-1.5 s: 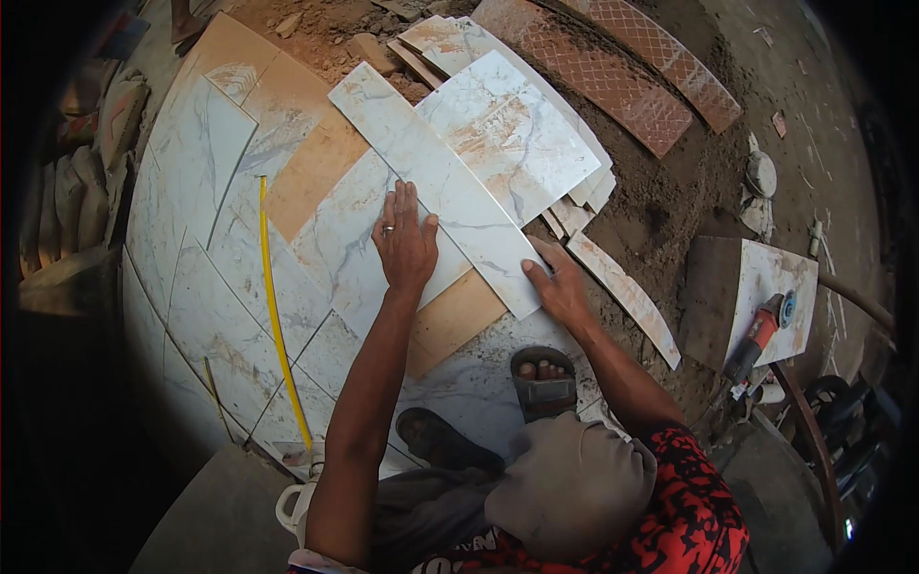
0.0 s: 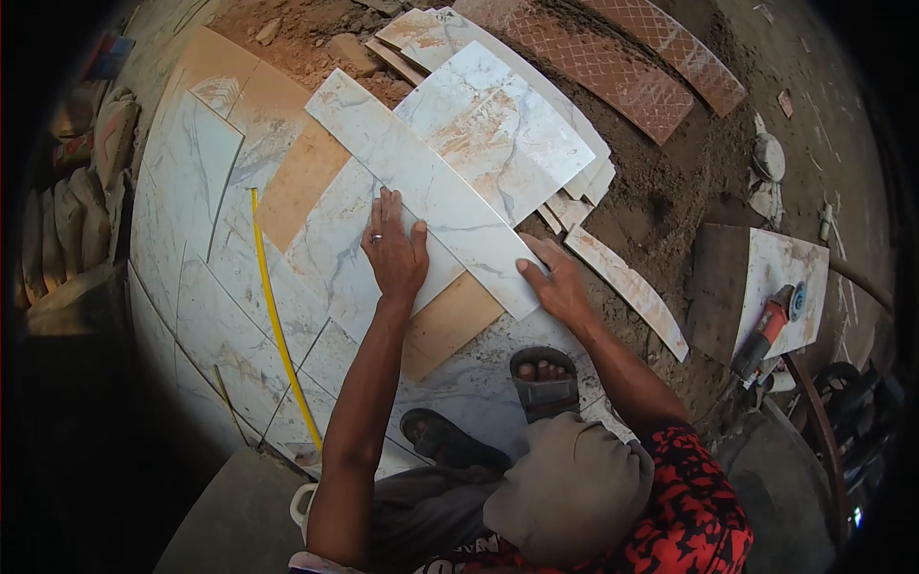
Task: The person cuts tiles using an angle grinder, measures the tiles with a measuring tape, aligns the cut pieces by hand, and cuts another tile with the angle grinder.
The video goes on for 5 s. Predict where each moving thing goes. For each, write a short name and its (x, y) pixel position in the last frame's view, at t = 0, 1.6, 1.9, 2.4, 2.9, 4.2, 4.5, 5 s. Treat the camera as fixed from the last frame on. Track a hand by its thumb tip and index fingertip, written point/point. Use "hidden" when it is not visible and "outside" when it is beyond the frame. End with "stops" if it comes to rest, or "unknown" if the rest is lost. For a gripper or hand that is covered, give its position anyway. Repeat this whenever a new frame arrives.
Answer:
red angle grinder: (770, 326) (770, 326) (770, 326) (770, 326) (774, 311) (534, 244) (523, 206) (562, 266)
right hand: (523, 263)/(522, 238) (524, 264)/(524, 237) (521, 264)/(522, 238) (608, 532)/(548, 495) (761, 312)/(788, 331) (565, 323)/(540, 265) (559, 277)/(535, 233) (575, 335)/(567, 281)

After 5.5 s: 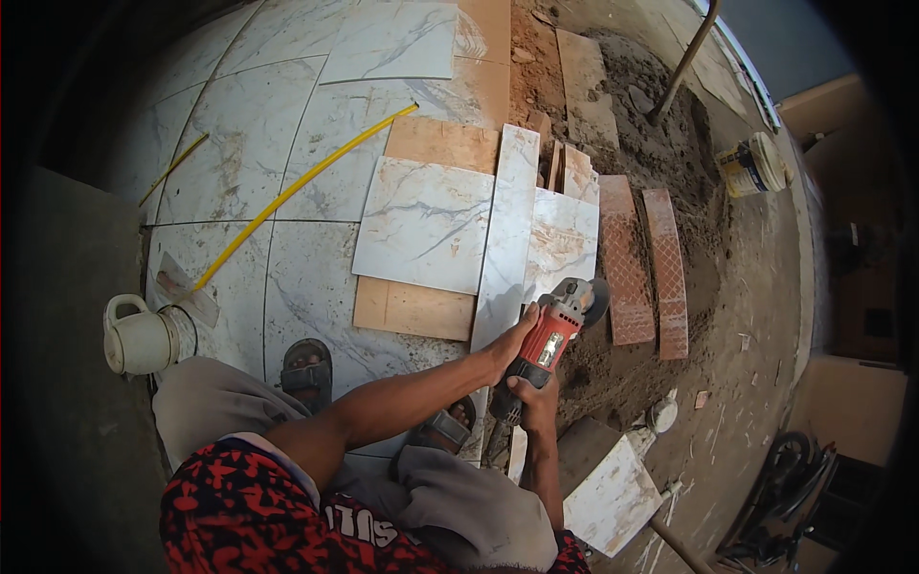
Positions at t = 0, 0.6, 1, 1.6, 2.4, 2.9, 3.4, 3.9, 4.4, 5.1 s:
red angle grinder: (546, 344) (550, 269) (517, 205) (505, 200) (507, 204) (510, 213) (518, 228) (517, 239) (515, 252) (511, 269)
left hand: (533, 302)/(561, 331) (494, 260)/(500, 202) (477, 258)/(491, 202) unknown
right hand: (512, 377)/(527, 357) (527, 307)/(534, 291) (500, 239)/(500, 235) (490, 232)/(492, 229) (492, 235)/(491, 235) (496, 246)/(496, 245) (503, 256)/(503, 252) (502, 271)/(504, 263) (500, 286)/(502, 277) (494, 303)/(499, 293)

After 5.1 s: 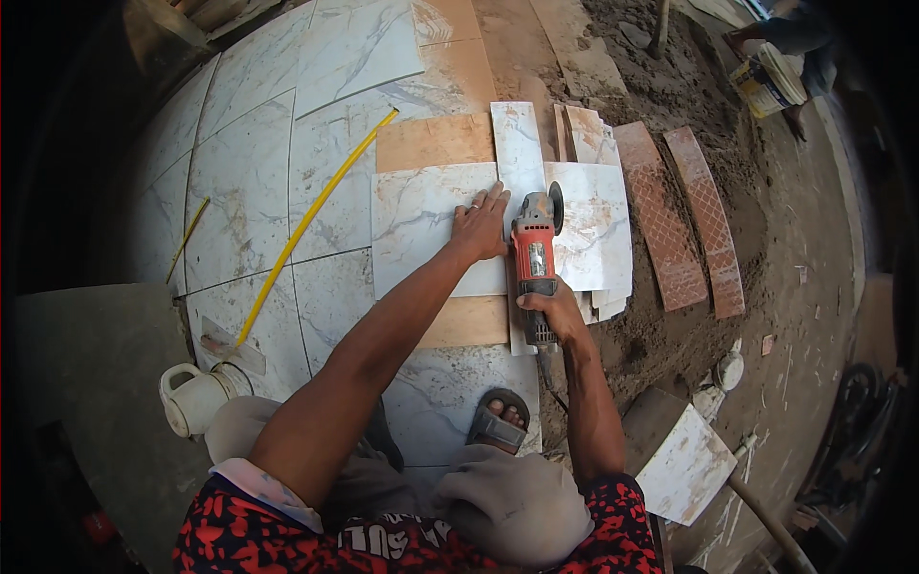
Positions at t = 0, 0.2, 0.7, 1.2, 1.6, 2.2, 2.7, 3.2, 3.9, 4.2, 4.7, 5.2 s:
red angle grinder: (536, 260) (538, 267) (538, 285) (539, 296) (540, 309) (539, 326) (541, 337) (552, 368) (607, 349) (553, 245) (527, 190) (527, 192)
long narrow white marble tile strip: (518, 215) (518, 215) (518, 215) (518, 215) (518, 215) (518, 215) (518, 215) (518, 215) (480, 220) (421, 224) (426, 218) (426, 218)
right hand: (523, 301)/(528, 287) (525, 309)/(530, 295) (526, 327)/(531, 311) (527, 340)/(532, 321) (528, 352)/(534, 330) (526, 370)/(532, 347) (526, 380)/(534, 356) (540, 406)/(547, 378) (584, 388)/(592, 362) (541, 292)/(548, 270) (514, 227)/(520, 218) (515, 229)/(521, 219)

